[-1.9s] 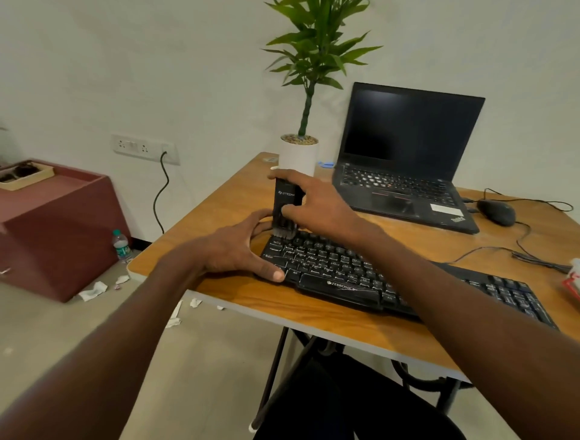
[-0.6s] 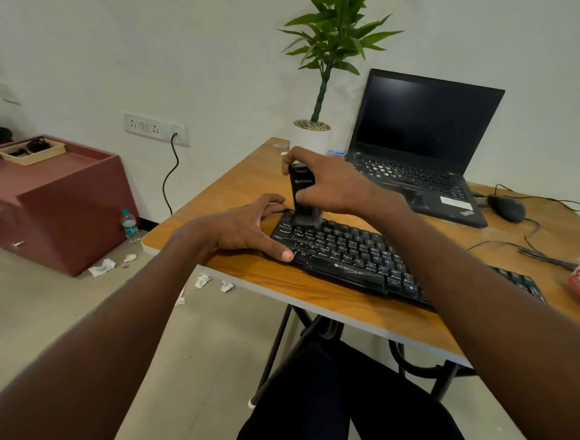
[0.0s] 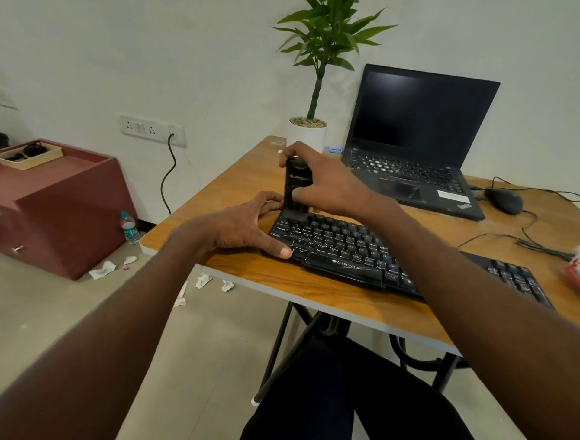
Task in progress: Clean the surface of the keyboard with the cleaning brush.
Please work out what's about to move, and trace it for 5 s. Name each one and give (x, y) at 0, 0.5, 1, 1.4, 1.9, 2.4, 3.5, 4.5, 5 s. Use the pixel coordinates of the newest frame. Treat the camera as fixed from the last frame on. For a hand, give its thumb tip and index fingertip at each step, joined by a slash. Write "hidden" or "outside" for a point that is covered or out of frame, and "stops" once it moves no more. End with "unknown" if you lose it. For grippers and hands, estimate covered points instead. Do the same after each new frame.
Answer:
black cleaning brush: (297, 188) (303, 187) (311, 194) (329, 200) (340, 201) (355, 209) (376, 212) (416, 217) (433, 230)
left hand: (289, 256)/(286, 198) (289, 255)/(286, 199) (288, 255)/(287, 198) (286, 254)/(285, 199) (287, 254)/(286, 199) (287, 254)/(285, 199) (295, 256)/(288, 193) (358, 278)/(346, 204) (357, 278)/(347, 207)
right hand: (294, 195)/(283, 165) (302, 195)/(283, 169) (314, 201)/(297, 174) (323, 200)/(302, 180) (338, 203)/(320, 178) (356, 204)/(331, 185) (378, 218)/(371, 184) (416, 223)/(408, 184) (440, 228)/(419, 199)

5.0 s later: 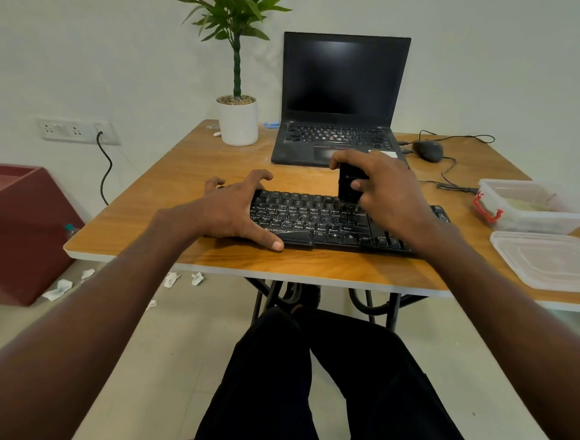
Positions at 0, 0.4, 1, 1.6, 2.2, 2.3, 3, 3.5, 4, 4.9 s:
black cleaning brush: (350, 185) (364, 185) (378, 188) (395, 182) (420, 184) (424, 182) (442, 184) (462, 187) (453, 186) (460, 193)
left hand: (284, 241)/(275, 177) (285, 242)/(275, 177) (284, 242)/(274, 180) (324, 212)/(300, 171) (347, 228)/(325, 214) (347, 229)/(325, 214) (346, 228)/(324, 215) (347, 229)/(326, 216) stops
right hand: (356, 183)/(332, 158) (369, 177)/(347, 160) (386, 181)/(363, 167) (380, 160)/(386, 160) (405, 180)/(415, 154) (406, 179)/(412, 151) (428, 179)/(433, 147) (451, 184)/(455, 167) (445, 179)/(449, 163) (447, 190)/(447, 173)

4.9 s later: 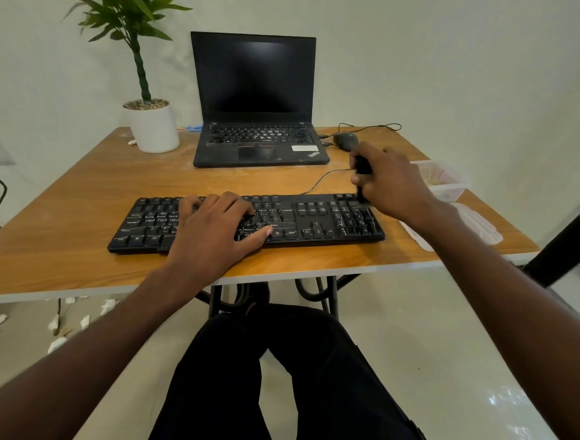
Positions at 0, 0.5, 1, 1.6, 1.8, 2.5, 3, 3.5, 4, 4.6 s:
black cleaning brush: (362, 178) (363, 178) (268, 174) (142, 176) (133, 185) (135, 192) (115, 193) (113, 197) (127, 191) (171, 186)
left hand: (268, 227)/(249, 216) (268, 225)/(248, 210) (147, 221)/(136, 183) (144, 259)/(138, 184) (146, 256)/(139, 185) (147, 255)/(138, 186) (148, 255)/(139, 187) (148, 255)/(140, 186) (147, 255)/(138, 189) (143, 257)/(139, 190)
right hand: (352, 176)/(350, 160) (350, 174)/(351, 154) (265, 156)/(268, 132) (144, 184)/(128, 138) (135, 186)/(105, 148) (131, 192)/(95, 172) (117, 195)/(79, 163) (110, 199)/(79, 167) (120, 191)/(89, 169) (160, 184)/(131, 166)

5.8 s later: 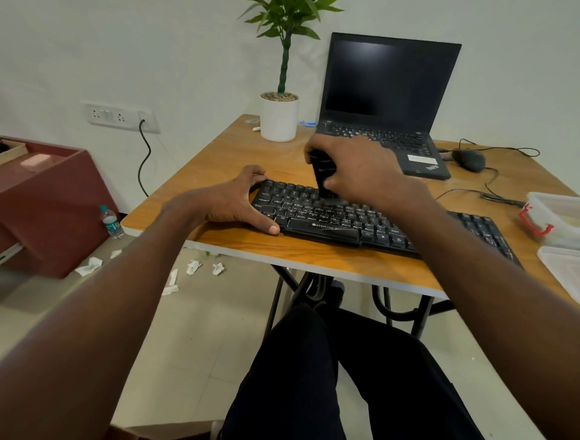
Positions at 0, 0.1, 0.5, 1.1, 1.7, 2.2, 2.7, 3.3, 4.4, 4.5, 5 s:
black cleaning brush: (324, 175) (310, 177) (324, 173) (344, 173) (334, 177) (318, 182) (367, 173) (399, 188) (428, 195) (428, 185) (429, 192)
left hand: (274, 232)/(270, 173) (274, 232)/(271, 173) (274, 233)/(271, 174) (274, 233)/(272, 174) (275, 234)/(272, 174) (275, 233)/(269, 173) (305, 189)/(287, 162) (323, 191)/(312, 198) (318, 188)/(309, 198) stops
right hand: (323, 179)/(306, 155) (316, 183)/(300, 158) (324, 178)/(308, 152) (348, 179)/(332, 154) (330, 185)/(315, 157) (319, 185)/(300, 164) (372, 175)/(360, 143) (398, 179)/(377, 163) (406, 187)/(406, 172) (408, 184)/(409, 170) (420, 185)/(423, 167)

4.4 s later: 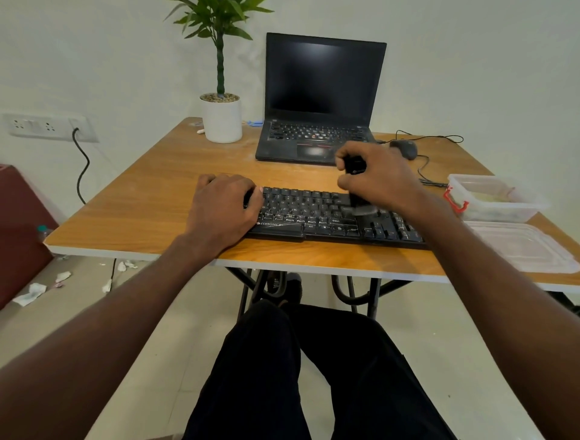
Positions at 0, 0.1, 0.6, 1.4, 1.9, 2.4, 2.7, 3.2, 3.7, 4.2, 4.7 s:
black cleaning brush: (357, 184) (355, 175) (358, 182) (355, 189) (363, 190) (393, 185) (379, 186) (416, 179) (439, 186) (425, 190) (454, 194)
left hand: (257, 186)/(251, 197) (257, 186)/(251, 196) (256, 185)/(250, 197) (256, 185)/(249, 200) (255, 184)/(248, 200) (257, 184)/(250, 199) (328, 208)/(323, 198) (348, 230)/(336, 211) (351, 239)/(337, 212) stops
right hand: (337, 178)/(335, 165) (339, 176)/(337, 162) (349, 176)/(349, 158) (344, 186)/(343, 170) (350, 186)/(351, 170) (377, 180)/(376, 160) (370, 175)/(379, 156) (402, 176)/(413, 156) (424, 182)/(456, 162) (411, 194)/(437, 168) (438, 195)/(463, 168)

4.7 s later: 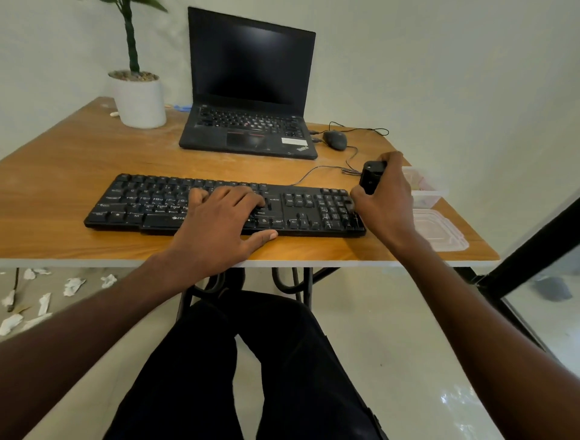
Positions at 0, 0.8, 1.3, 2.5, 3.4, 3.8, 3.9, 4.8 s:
black cleaning brush: (368, 183) (362, 189) (364, 189) (337, 185) (365, 193) (357, 182) (344, 175) (105, 156)
left hand: (274, 229)/(260, 205) (274, 231)/(261, 205) (275, 228)/(260, 202) (274, 230)/(260, 203) (274, 230)/(260, 204) (273, 223)/(258, 202) (258, 214)/(243, 191) (137, 238)/(114, 156)
right hand: (354, 185)/(374, 159) (348, 186)/(364, 161) (351, 190)/(363, 167) (325, 185)/(342, 161) (348, 183)/(360, 172) (342, 171)/(357, 152) (332, 164)/(345, 142) (94, 167)/(81, 121)

